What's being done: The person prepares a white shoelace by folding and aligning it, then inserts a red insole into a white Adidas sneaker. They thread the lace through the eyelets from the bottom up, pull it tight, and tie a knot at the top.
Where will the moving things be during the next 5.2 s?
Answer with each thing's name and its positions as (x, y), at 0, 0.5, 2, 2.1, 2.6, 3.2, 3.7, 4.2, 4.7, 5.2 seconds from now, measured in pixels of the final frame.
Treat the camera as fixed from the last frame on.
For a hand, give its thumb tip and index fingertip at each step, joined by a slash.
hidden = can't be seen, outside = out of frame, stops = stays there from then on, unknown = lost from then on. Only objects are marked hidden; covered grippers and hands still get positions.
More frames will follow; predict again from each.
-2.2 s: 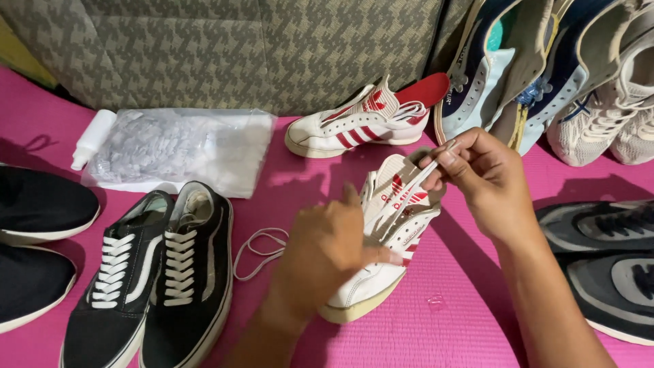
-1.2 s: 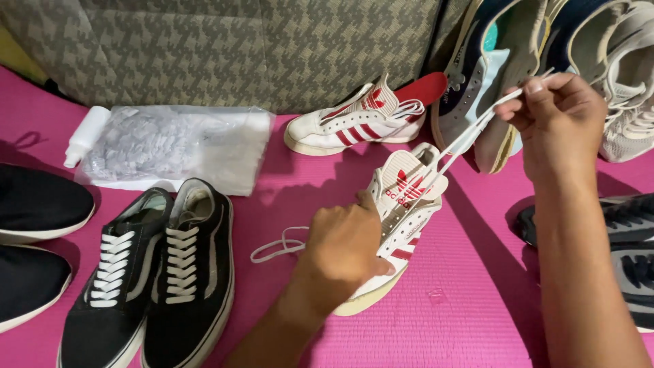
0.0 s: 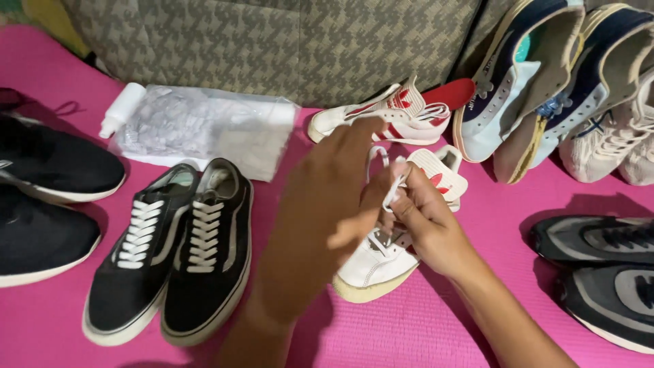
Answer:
white Adidas sneaker with red stripes: (388, 240) (390, 247) (399, 254) (394, 247) (398, 234) (404, 233) (407, 242) (407, 242) (399, 233) (404, 234)
white shoelace: (390, 189) (353, 228) (364, 210) (366, 214) (397, 176) (457, 168) (428, 177) (368, 213) (375, 226) (376, 226)
left hand: (392, 172)/(387, 128) (384, 283)/(352, 239) (371, 230)/(357, 199) (377, 269)/(355, 242) (376, 284)/(364, 273) (375, 269)/(361, 240) (390, 219)/(392, 225) (388, 263)/(357, 213) (388, 280)/(362, 229) (395, 277)/(361, 231)
right hand: (391, 198)/(384, 170) (379, 196)/(379, 203) (382, 180)/(375, 185) (377, 183)/(373, 186) (410, 123)/(409, 126) (518, 25)/(515, 27) (459, 80)/(457, 82) (369, 205)/(369, 214) (372, 208)/(380, 201) (371, 204)/(382, 201)

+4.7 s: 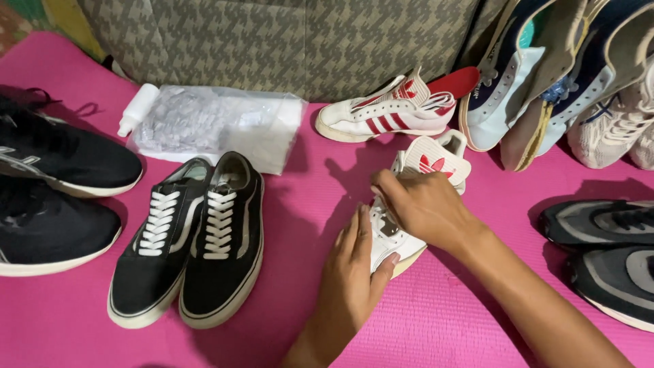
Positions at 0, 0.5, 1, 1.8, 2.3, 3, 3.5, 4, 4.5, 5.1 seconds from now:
white Adidas sneaker with red stripes: (404, 210) (408, 211) (431, 212) (444, 211) (435, 209) (421, 199) (428, 195) stops
white shoelace: (380, 208) (382, 207) (415, 206) (363, 220) (315, 214) (343, 218) (334, 217) (409, 164) (381, 202) (378, 191)
left hand: (394, 257)/(368, 209) (401, 256)/(367, 213) (434, 271)/(394, 212) (348, 220)/(359, 181) (306, 229)/(298, 190) (336, 175)/(333, 172) (354, 125)/(365, 118) (352, 169)/(358, 144) (343, 134)/(352, 119) (334, 118)/(341, 85)
right hand: (377, 191)/(384, 183) (376, 186)/(386, 183) (413, 180)/(406, 184) (424, 184)/(413, 168) (437, 189)/(425, 181) (417, 225)/(417, 213) (361, 228)/(350, 212) (462, 195)/(467, 178) (431, 238)/(413, 219) (428, 239)/(404, 218)

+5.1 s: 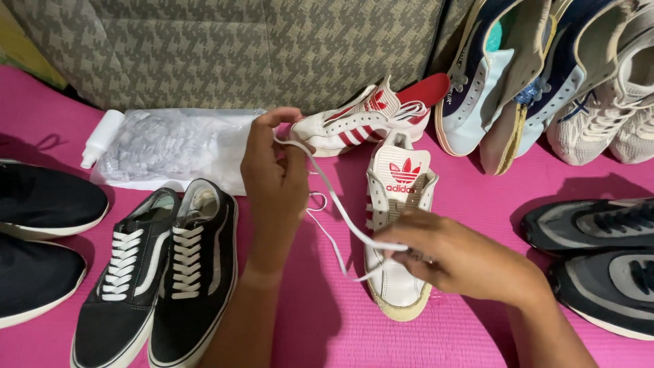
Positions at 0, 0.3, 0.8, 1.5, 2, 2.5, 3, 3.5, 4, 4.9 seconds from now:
white shoelace: (349, 223) (361, 226) (384, 244) (387, 230) (406, 240) (418, 246) (423, 248) (436, 250) (441, 244) (426, 243)
left hand: (297, 148)/(300, 114) (310, 176)/(310, 129) (391, 222)/(389, 229) (386, 205)/(371, 219) (391, 215)/(377, 224) (404, 224)/(391, 231) (409, 223)/(400, 226) (403, 219)/(378, 227) (398, 214)/(379, 225) (413, 220)/(407, 228)
right hand: (407, 269)/(380, 248) (410, 261)/(380, 214) (421, 241)/(407, 204) (412, 273)/(398, 259) (447, 271)/(423, 234) (448, 271)/(459, 250) (453, 262)/(466, 239) (485, 283)/(491, 259) (499, 270)/(535, 259) (424, 237)/(423, 227)

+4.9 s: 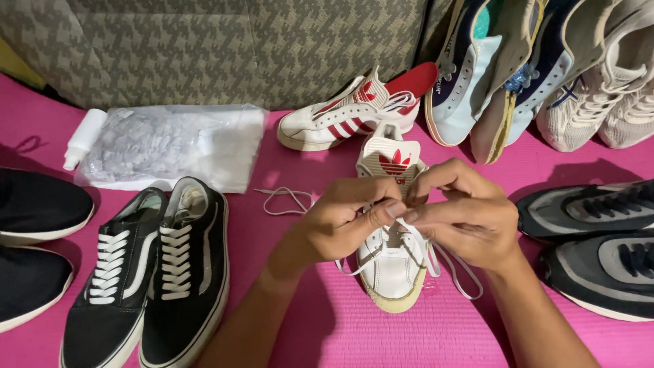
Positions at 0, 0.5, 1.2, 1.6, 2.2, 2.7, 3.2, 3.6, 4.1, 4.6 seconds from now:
white shoelace: (414, 235) (396, 251) (389, 253) (391, 255) (390, 253) (389, 251) (394, 248) (381, 247) (398, 237) (409, 231)
left hand: (400, 212)/(394, 221) (375, 178)/(373, 186) (375, 185)/(376, 193) (360, 236)/(362, 230) (365, 241)/(376, 221) (366, 241)/(375, 222) (372, 240)/(381, 226) (371, 223)/(375, 223) (374, 231)/(381, 226) (385, 247)/(385, 234)
right hand: (413, 229)/(412, 219) (387, 242)/(379, 238) (397, 250)/(374, 245) (409, 228)/(395, 223) (394, 242)/(392, 236) (387, 243)/(387, 241) (408, 234)/(398, 232) (400, 241)/(392, 239) (435, 208)/(423, 208) (512, 188)/(512, 183)

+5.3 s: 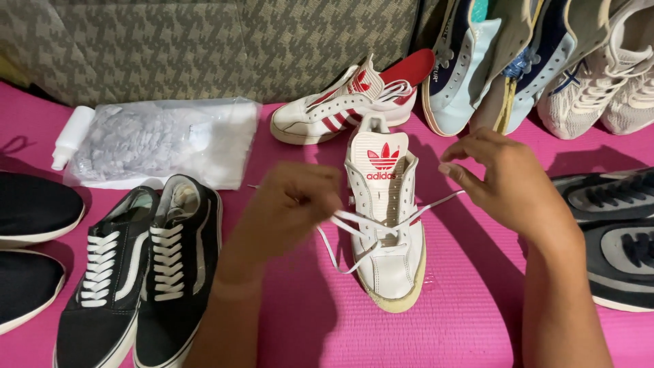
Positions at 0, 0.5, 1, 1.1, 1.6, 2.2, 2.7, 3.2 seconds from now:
white shoelace: (386, 229) (355, 232) (365, 236) (372, 240) (375, 238) (377, 238) (391, 227) (390, 229)
left hand: (336, 204)/(330, 226) (310, 179)/(275, 224) (355, 218)/(361, 192) (372, 224)/(380, 210) (372, 231)/(373, 223) (372, 240)/(370, 232) stops
right hand: (449, 175)/(448, 159) (394, 228)/(389, 226) (399, 229)/(389, 222) (403, 230)/(397, 224) (401, 237)/(390, 231) (398, 241)/(398, 233) (468, 195)/(469, 191) (415, 215)/(403, 207)

